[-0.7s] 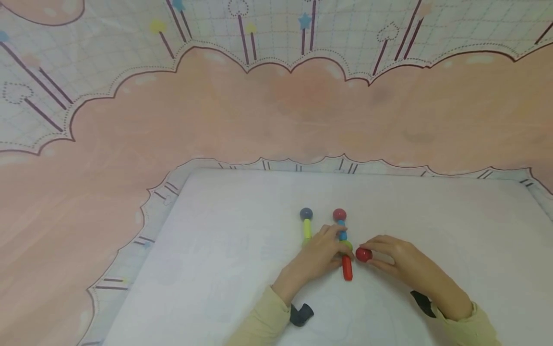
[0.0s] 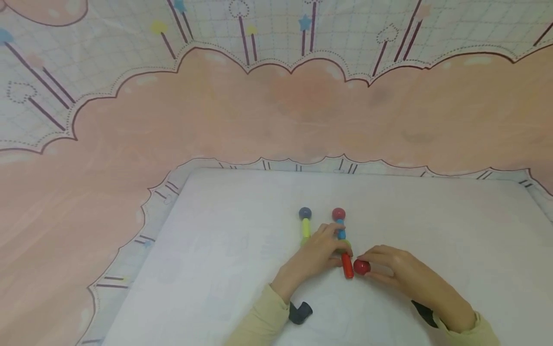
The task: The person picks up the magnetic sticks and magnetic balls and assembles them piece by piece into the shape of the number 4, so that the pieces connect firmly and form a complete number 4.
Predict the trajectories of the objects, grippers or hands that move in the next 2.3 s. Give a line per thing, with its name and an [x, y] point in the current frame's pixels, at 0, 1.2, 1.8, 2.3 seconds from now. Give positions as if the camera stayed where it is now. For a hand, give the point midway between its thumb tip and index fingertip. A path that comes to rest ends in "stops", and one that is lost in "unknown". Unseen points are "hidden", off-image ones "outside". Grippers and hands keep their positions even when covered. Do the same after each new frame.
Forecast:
red magnetic ball: [362, 266] [352, 287] stops
left hand: [341, 259] [340, 258] [315, 247] [305, 248]
right hand: [357, 271] [345, 290] stops

